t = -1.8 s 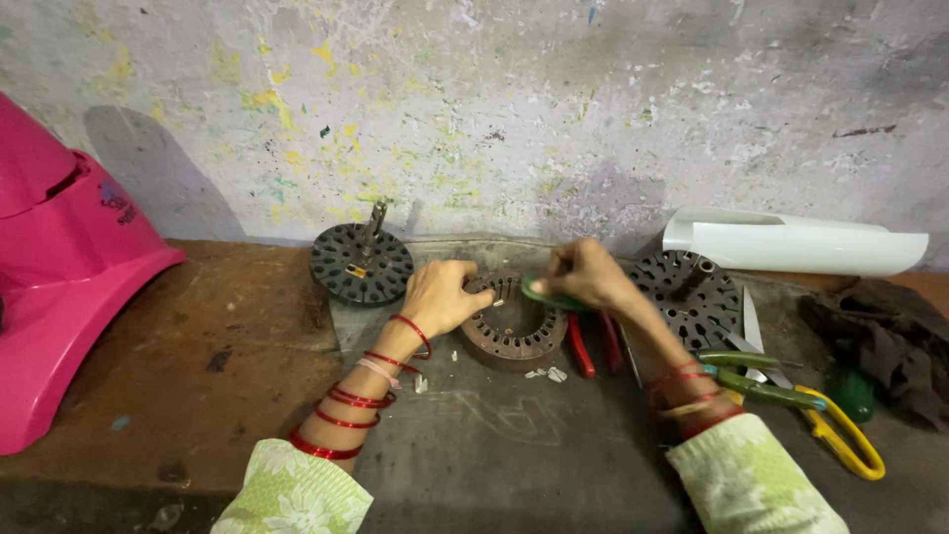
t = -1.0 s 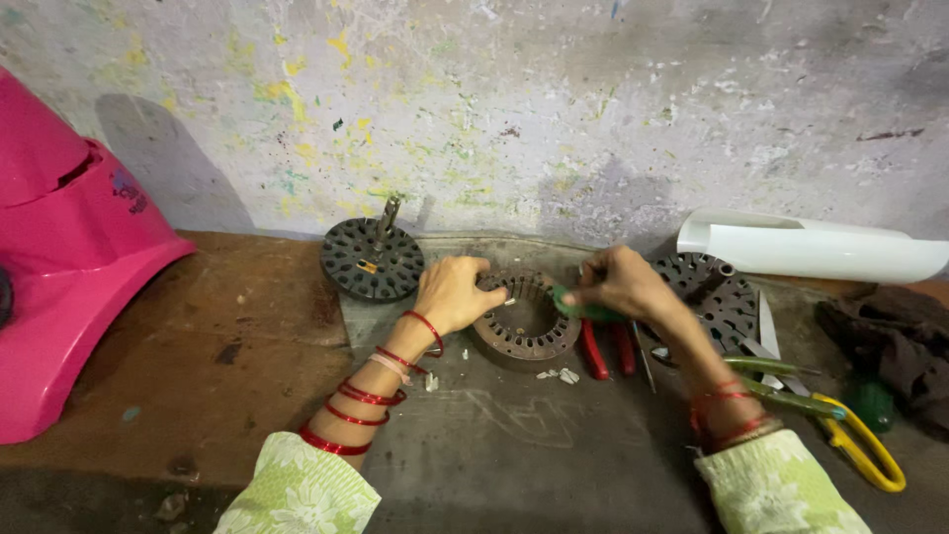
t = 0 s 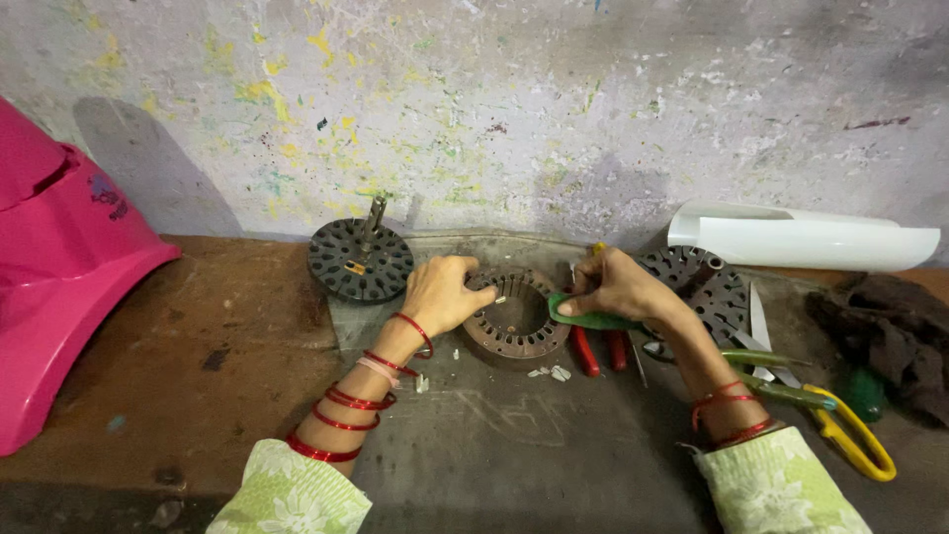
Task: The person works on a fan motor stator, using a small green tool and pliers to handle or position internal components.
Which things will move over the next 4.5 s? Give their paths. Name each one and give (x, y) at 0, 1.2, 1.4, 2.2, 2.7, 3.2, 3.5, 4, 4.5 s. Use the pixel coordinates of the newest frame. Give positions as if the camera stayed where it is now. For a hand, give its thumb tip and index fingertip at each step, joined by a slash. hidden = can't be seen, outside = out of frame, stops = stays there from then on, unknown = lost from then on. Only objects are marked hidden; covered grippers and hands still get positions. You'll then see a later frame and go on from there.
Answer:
small flat green tool: (584, 314) (567, 275) (568, 295) (537, 284) (541, 288) (560, 303) (528, 271) (526, 266) (537, 281)
left hand: (494, 292)/(474, 266) (490, 297)/(458, 285) (495, 292)/(466, 272) (494, 293)/(479, 268) stops
right hand: (563, 312)/(582, 306) (557, 258)/(575, 267) (550, 286)/(572, 288) (532, 280)/(563, 273) (536, 280)/(560, 283) (549, 290)/(575, 294) (521, 262)/(547, 267) (516, 255)/(541, 258) (529, 270)/(552, 272)

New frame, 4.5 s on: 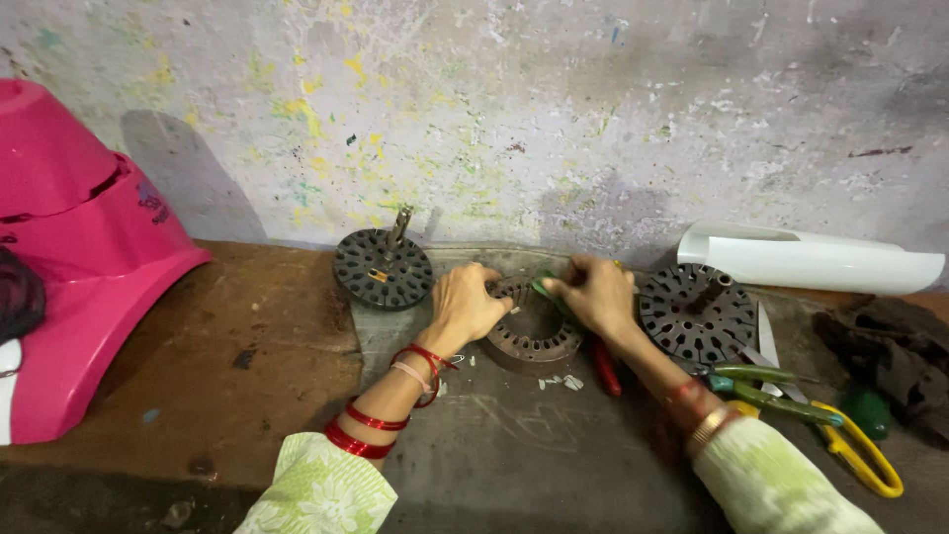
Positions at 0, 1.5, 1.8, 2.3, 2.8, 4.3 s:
ring-shaped slotted metal stator: (532, 325) (530, 321) (534, 327) (531, 327) (537, 324) (536, 291)
small flat green tool: (552, 295) (511, 274) (512, 281) (515, 280) (552, 278) (587, 229)
left hand: (512, 301)/(502, 278) (509, 306)/(475, 228) (513, 303)/(476, 225) (514, 304)/(478, 226) (517, 309)/(496, 258) (520, 285)/(532, 251)
right hand: (545, 284)/(567, 286) (511, 273)/(530, 271) (507, 272)/(520, 271) (504, 272)/(525, 276) (549, 269)/(560, 275) (602, 222)/(592, 238)

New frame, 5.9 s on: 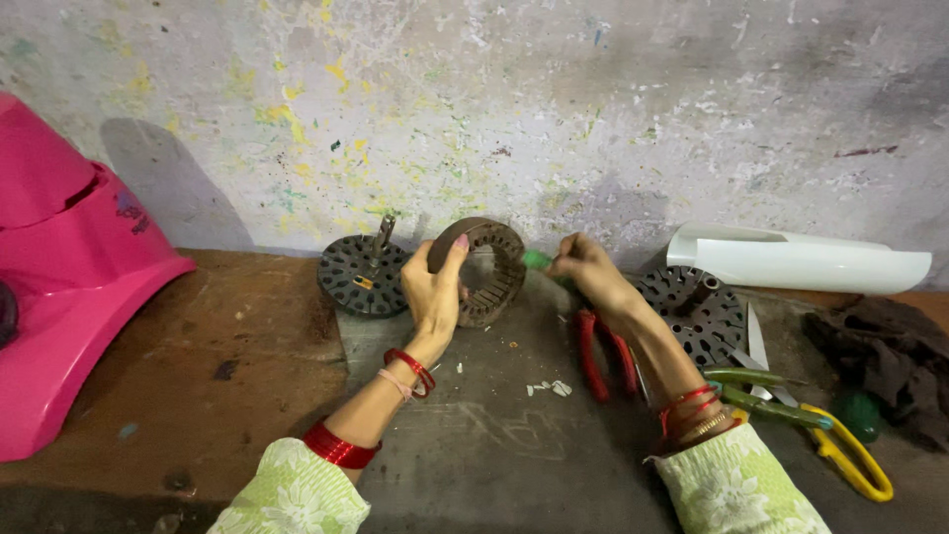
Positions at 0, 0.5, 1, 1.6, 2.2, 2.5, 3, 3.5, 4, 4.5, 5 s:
ring-shaped slotted metal stator: (477, 273) (486, 267) (495, 269) (495, 271) (500, 272) (506, 271) stops
small flat green tool: (541, 263) (493, 299) (492, 285) hidden hidden hidden (504, 290) (505, 287) hidden hidden hidden
left hand: (464, 236)/(462, 249) (479, 244)/(472, 247) (494, 251)/(479, 235) (494, 252)/(483, 242) (498, 255)/(486, 242) (505, 256)/(491, 242) (503, 255)/(492, 247) (505, 257)/(495, 248) (506, 260)/(497, 251) (499, 256)/(484, 245) (497, 257)/(484, 245)
right hand: (552, 273)/(559, 258) (506, 293)/(499, 282) (508, 328)/(499, 306) (528, 343)/(489, 290) (482, 338)/(483, 303) (477, 346)/(488, 296) (473, 372)/(493, 294) (476, 382)/(500, 295) (472, 376)/(495, 289) (464, 362)/(491, 281) (467, 352)/(500, 276)

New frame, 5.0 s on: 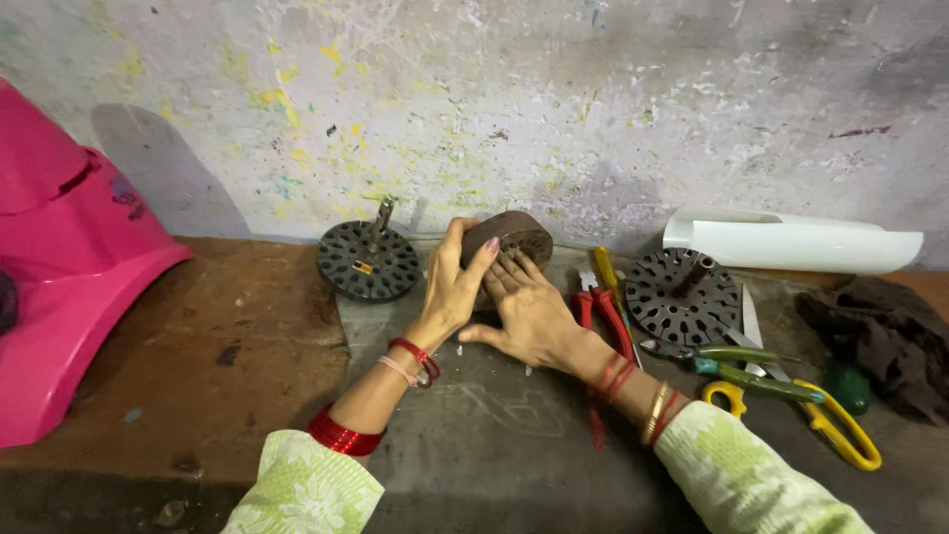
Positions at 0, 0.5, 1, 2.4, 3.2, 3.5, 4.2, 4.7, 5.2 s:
left hand: (493, 241)/(480, 229) (493, 244)/(478, 231) (502, 246)/(489, 231) (499, 244)/(494, 229) (498, 242)/(496, 229) (497, 241)/(495, 229) (505, 253)/(483, 224) (502, 285)/(473, 233) (504, 291)/(491, 252)
right hand: (464, 336)/(496, 260) (468, 337)/(497, 256) (477, 332)/(507, 258) (472, 342)/(513, 259) (474, 336)/(511, 260) (485, 363)/(514, 281) (489, 318)/(507, 259) (497, 317)/(509, 260) (507, 305)/(510, 264)

